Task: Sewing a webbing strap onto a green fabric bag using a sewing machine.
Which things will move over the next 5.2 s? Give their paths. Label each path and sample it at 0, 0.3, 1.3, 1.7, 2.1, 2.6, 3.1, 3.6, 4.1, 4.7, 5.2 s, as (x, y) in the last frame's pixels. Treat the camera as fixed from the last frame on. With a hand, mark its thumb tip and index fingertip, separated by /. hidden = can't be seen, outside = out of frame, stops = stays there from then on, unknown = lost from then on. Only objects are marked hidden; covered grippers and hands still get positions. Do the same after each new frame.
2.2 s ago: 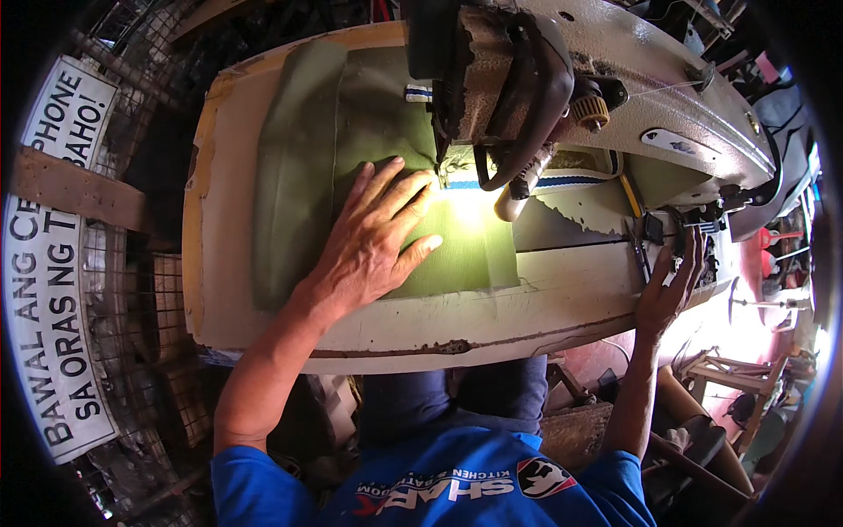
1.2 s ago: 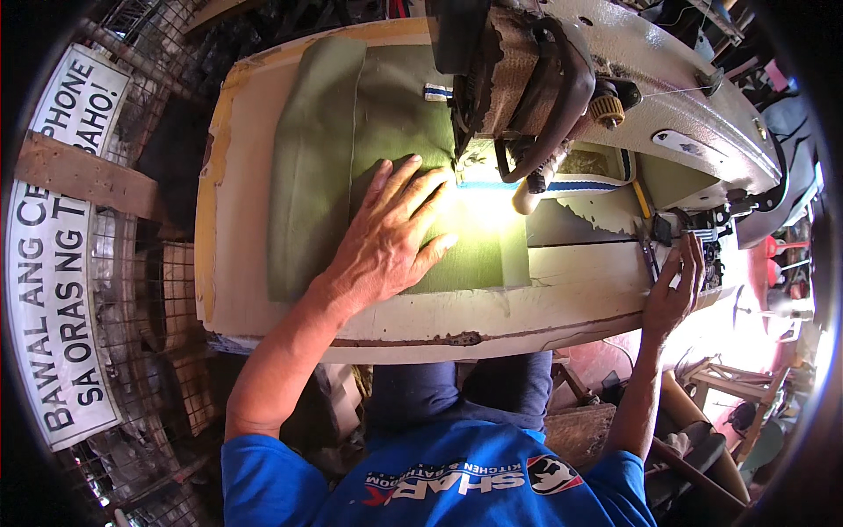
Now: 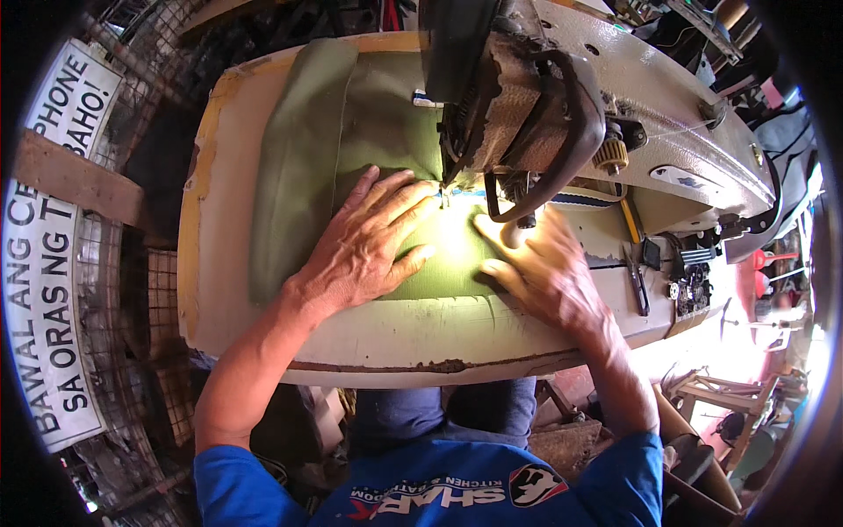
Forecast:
green fabric bag with striped strap: (379, 178) (377, 174) (378, 169) (376, 174) (374, 172) (377, 173) (281, 255) (292, 302) (311, 313) stops
small black thread snips: (636, 283) (636, 283) (636, 283) (636, 283) (636, 283) (636, 283) (636, 283) (640, 288) (466, 307) (430, 276) (394, 263)
left hand: (430, 250)/(436, 202) (428, 246)/(436, 195) (434, 245)/(434, 190) (435, 252)/(436, 195) (434, 248)/(434, 188) (425, 172)/(439, 134) (298, 217)/(289, 178) (370, 249)/(365, 222) (399, 229)/(397, 228) (365, 215)/(371, 208) (348, 251)/(364, 234)
right hand: (497, 266)/(500, 231) (683, 271)/(696, 251) (676, 272)/(680, 257) (679, 273)/(695, 255) (768, 210)/(777, 193) (775, 189)/(772, 178) (768, 162)/(767, 149) (641, 287)/(653, 266) (499, 305)/(498, 284) (419, 281)/(437, 262) (393, 273)/(415, 256)

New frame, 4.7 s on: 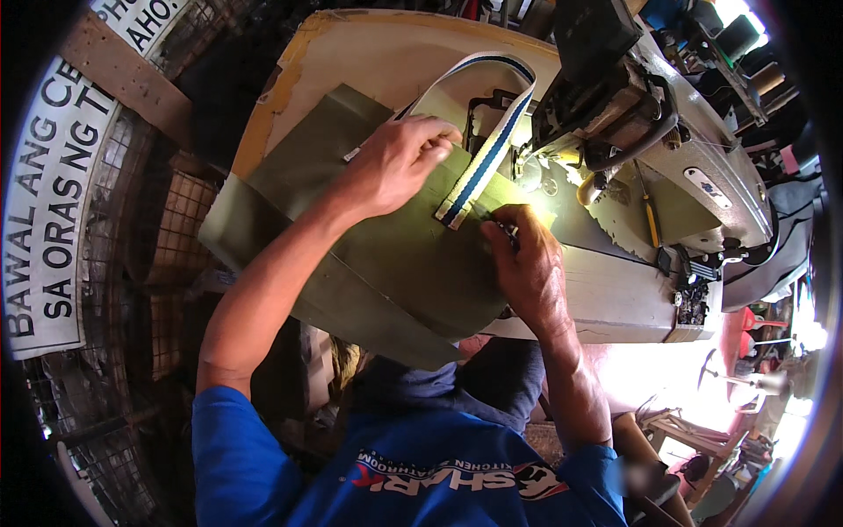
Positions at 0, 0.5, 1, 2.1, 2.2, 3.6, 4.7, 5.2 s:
green fabric bag with striped strap: (375, 235) (378, 234) (363, 229) (366, 225) (372, 218) (283, 196) (394, 238) (392, 236)
small black thread snips: (498, 225) (468, 208) (460, 205) (595, 248) (614, 257) (361, 192) (441, 219) (498, 210)
left hand: (450, 162)/(455, 158) (424, 191)/(444, 178) (337, 99)/(345, 101) (428, 167)/(413, 138) (490, 230)/(473, 195) (216, 180)/(260, 160) (270, 162)/(270, 146) (457, 149)/(444, 141)
right hand: (484, 230)/(501, 218) (461, 218)/(483, 209) (453, 211)/(472, 193) (578, 246)/(590, 237) (595, 250)/(605, 243) (365, 204)/(357, 205) (436, 238)/(452, 216) (498, 220)/(498, 209)

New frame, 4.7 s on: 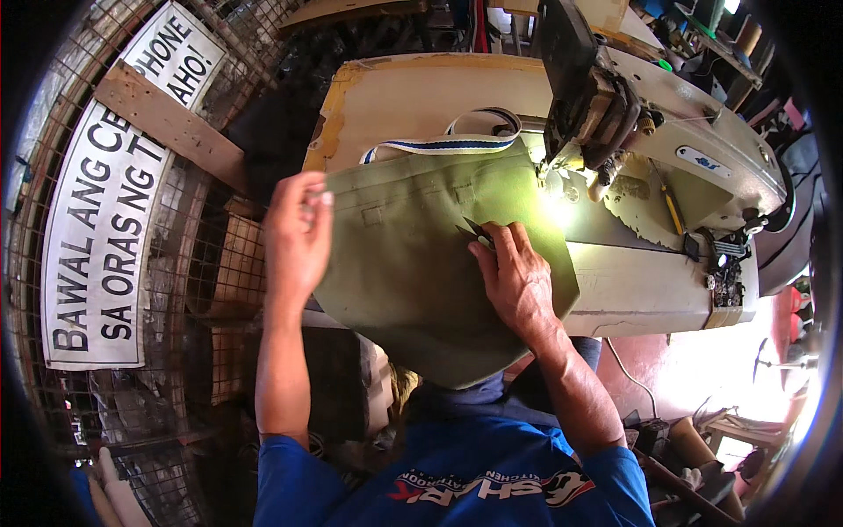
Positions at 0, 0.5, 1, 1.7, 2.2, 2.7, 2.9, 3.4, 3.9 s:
small black thread snips: (478, 233) (524, 218) (482, 195) (463, 198) (454, 194) (387, 217) (382, 214) (645, 240) (666, 266)
left hand: (329, 198)/(328, 185) (487, 173)/(475, 167) (467, 150)/(468, 161) (431, 200)/(430, 195) (365, 165)/(368, 167) (336, 166)/(343, 169) (337, 166)/(345, 171) (310, 350)/(312, 344) (373, 361)/(373, 338)
right hand: (477, 251)/(489, 231) (527, 229)/(527, 220) (482, 202)/(496, 196) (470, 207)/(482, 197) (463, 203)/(471, 187) (389, 221)/(400, 206) (389, 222)/(400, 209) (643, 243)/(645, 232) (609, 247)/(611, 226)

